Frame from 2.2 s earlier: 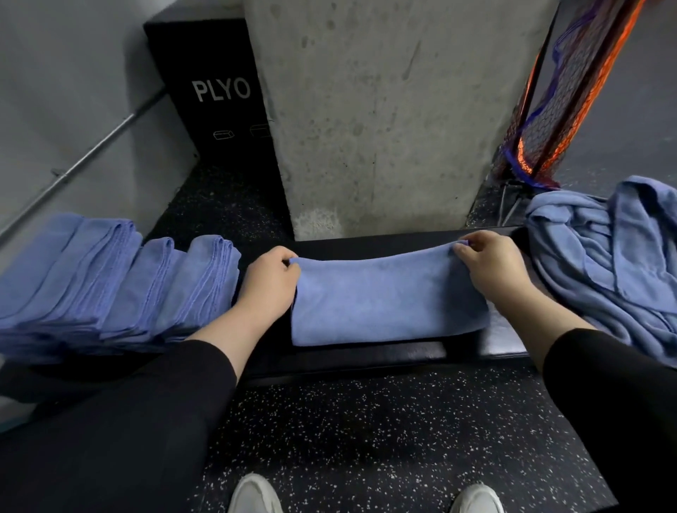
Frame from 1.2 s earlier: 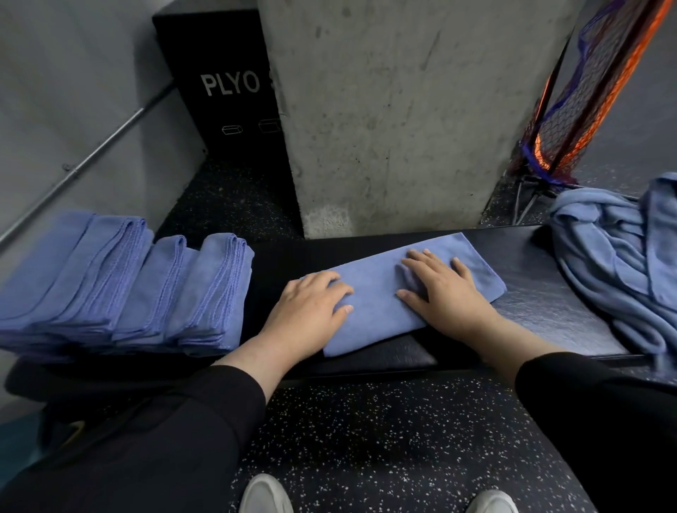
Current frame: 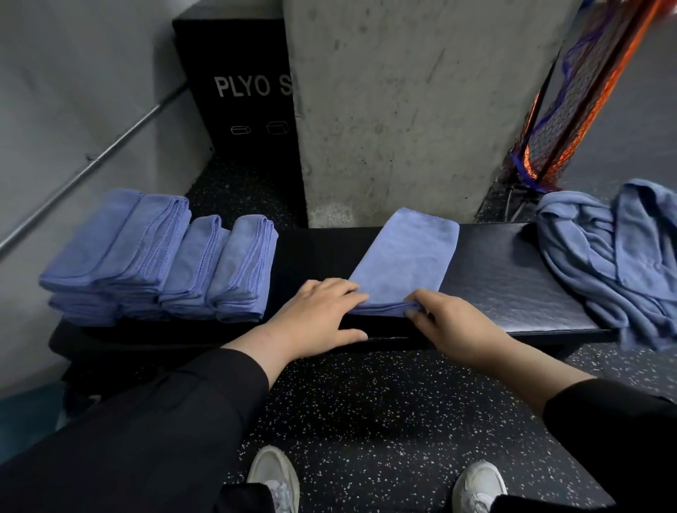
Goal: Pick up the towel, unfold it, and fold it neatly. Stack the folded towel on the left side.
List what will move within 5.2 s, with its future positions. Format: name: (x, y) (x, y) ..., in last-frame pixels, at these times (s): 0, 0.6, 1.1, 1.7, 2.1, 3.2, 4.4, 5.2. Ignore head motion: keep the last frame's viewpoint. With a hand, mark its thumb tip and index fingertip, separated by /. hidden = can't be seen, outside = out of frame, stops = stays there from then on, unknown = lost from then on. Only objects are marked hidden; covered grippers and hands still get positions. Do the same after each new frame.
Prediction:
blue towel: (404, 262) (402, 294) (402, 287) (401, 291) (404, 282) (398, 290) (342, 226) (231, 241)
left hand: (367, 329)/(367, 294) (378, 268)/(380, 275) (372, 252)/(368, 225) (383, 286)/(381, 256) (396, 312)/(393, 275) (399, 296)/(395, 262) (313, 229)/(297, 221) (162, 270)/(168, 256)
right hand: (410, 310)/(410, 315) (439, 288)/(435, 289) (436, 259)/(453, 255) (428, 287)/(420, 263) (433, 304)/(429, 292) (412, 300)/(415, 260) (353, 211)/(347, 209) (197, 207)/(228, 218)

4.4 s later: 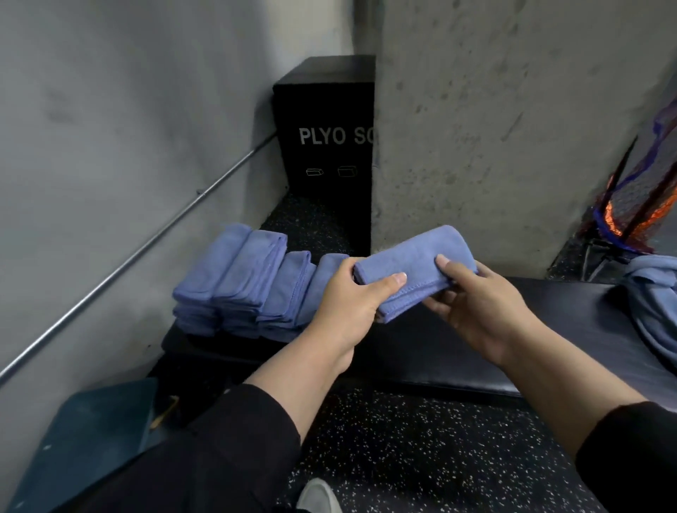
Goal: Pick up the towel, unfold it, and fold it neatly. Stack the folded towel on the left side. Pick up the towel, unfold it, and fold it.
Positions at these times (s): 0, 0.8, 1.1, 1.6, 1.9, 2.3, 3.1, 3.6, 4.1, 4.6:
blue towel: (415, 271) (305, 274) (300, 271) (289, 273) stops
blue towel: outside outside outside outside outside outside outside (671, 302) outside (522, 355)
left hand: (401, 275)/(385, 266) (270, 297)/(273, 284) (273, 293)/(276, 297) (431, 287)/(432, 277) (502, 310)/(497, 303) (557, 325)/(553, 321) (575, 335)/(572, 328) (600, 296)/(598, 284) (526, 291)/(536, 302) (496, 257)/(502, 279)
right hand: (438, 262)/(429, 259) (295, 244)/(319, 256) (309, 222)/(329, 217) (497, 287)/(494, 285) (604, 335)/(609, 327) outside outside outside (530, 289)/(513, 290) (550, 308)/(565, 322)

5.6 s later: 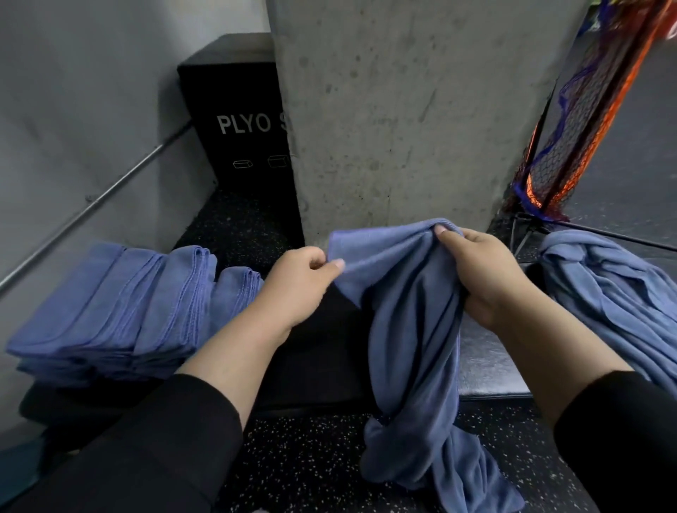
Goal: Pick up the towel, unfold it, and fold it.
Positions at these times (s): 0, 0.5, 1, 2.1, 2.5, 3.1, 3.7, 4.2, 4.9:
blue towel: (413, 317) (425, 312) (448, 309) (414, 349) (414, 361) (418, 352) (426, 347) (404, 340) (403, 326)
left hand: (339, 261)/(330, 279) (389, 288)/(377, 278) (415, 347)/(404, 358) (392, 356)/(380, 340) (375, 325)/(367, 301) (349, 279)/(361, 286) (372, 287)/(388, 284) (335, 294)/(332, 264) (322, 298)/(331, 281)
right hand: (436, 226)/(419, 236) (446, 223)/(429, 233) (475, 217)/(457, 223) (438, 334)/(449, 324) (451, 313)/(457, 312) (459, 295)/(461, 305) (446, 280)/(444, 292) (462, 284)/(470, 276) (486, 309)/(479, 304)

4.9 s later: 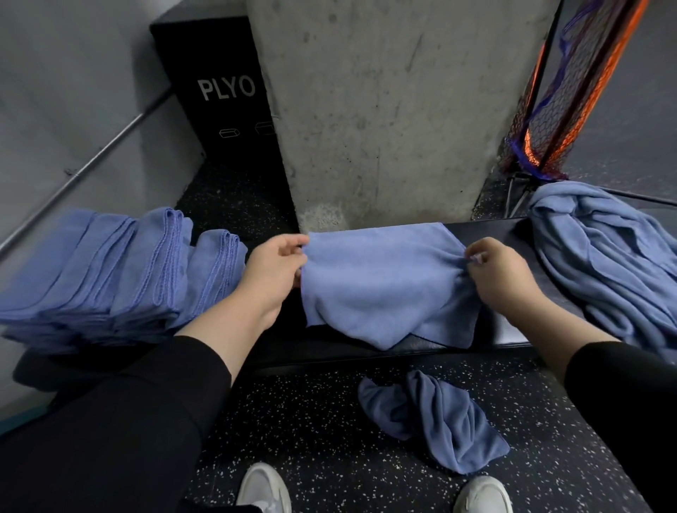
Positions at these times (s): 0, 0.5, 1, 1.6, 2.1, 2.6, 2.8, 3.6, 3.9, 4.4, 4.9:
blue towel: (386, 283) (386, 287) (384, 283) (384, 275) (385, 204) (379, 201) (384, 217) (392, 324) (392, 304) (380, 294) (382, 311)
left hand: (303, 258)/(311, 241) (348, 330)/(340, 319) (316, 320)/(310, 334) (309, 295)/(321, 298) (299, 186)/(306, 198) (285, 183)/(299, 187) (302, 209)/(301, 227) (313, 347)/(303, 370) (293, 263)/(288, 288) (315, 264)/(304, 281) (323, 310)/(303, 329)
right hand: (471, 265)/(464, 260) (438, 320)/(455, 316) (469, 354)/(466, 335) (479, 282)/(475, 283) (480, 189)/(470, 194) (482, 188)/(474, 191) (477, 206)/(475, 216) (483, 322)/(495, 339) (479, 251)/(488, 272) (431, 259)/(438, 273) (452, 301)/(468, 317)

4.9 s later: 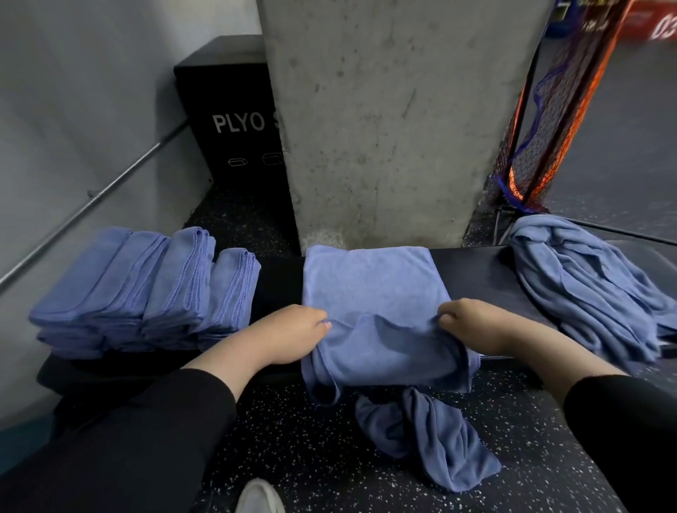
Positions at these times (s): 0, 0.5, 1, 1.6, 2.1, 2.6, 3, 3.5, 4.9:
blue towel: (381, 323) (386, 318) (384, 328) (383, 324) (385, 330) (385, 324) (380, 316) (364, 314) (377, 310)
left hand: (328, 321)/(311, 337) (318, 265)/(312, 284) (324, 298)/(313, 314) (302, 269)/(297, 286) (306, 276)/(311, 263) (318, 275)/(316, 276) (302, 246)/(298, 250) (281, 232)/(278, 236) (345, 281)/(346, 266)
right hand: (442, 316)/(456, 330) (431, 257)/(430, 269) (426, 296)/(432, 308) (429, 254)/(435, 268) (425, 268)/(426, 261) (430, 270)/(431, 262) (453, 259)/(443, 249) (458, 253)/(463, 251) (402, 270)/(403, 257)

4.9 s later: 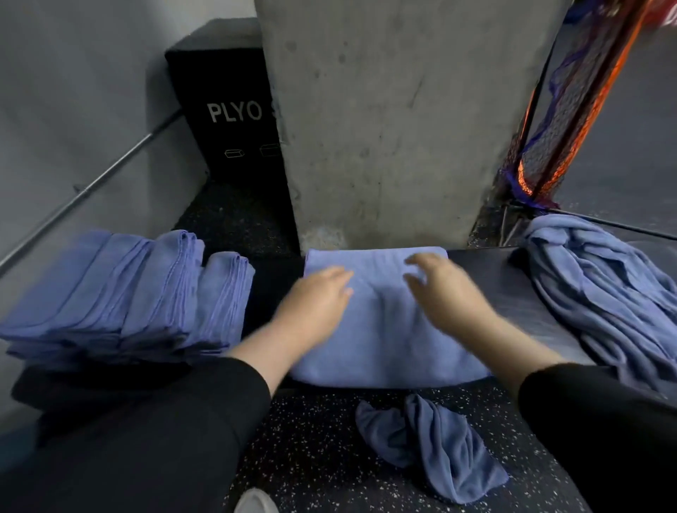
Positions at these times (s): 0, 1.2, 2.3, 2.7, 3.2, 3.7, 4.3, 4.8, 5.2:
blue towel: (381, 319) (382, 315) (391, 324) (385, 325) (385, 326) (384, 322) (382, 298) (384, 299) (390, 315)
left hand: (347, 288)/(348, 271) (328, 384)/(328, 357) (298, 285)/(307, 294) (316, 285)/(315, 269) (355, 329)/(357, 297) (360, 332)/(364, 314) (341, 335)/(350, 334) (353, 354)/(352, 340) (359, 335)/(350, 344)
right hand: (409, 277)/(410, 262) (464, 384)/(453, 355) (467, 273)/(463, 274) (447, 279)/(456, 271) (394, 321)/(410, 290) (388, 324)/(391, 323) (392, 290)/(398, 302) (390, 364)/(390, 352) (411, 338)/(415, 336)

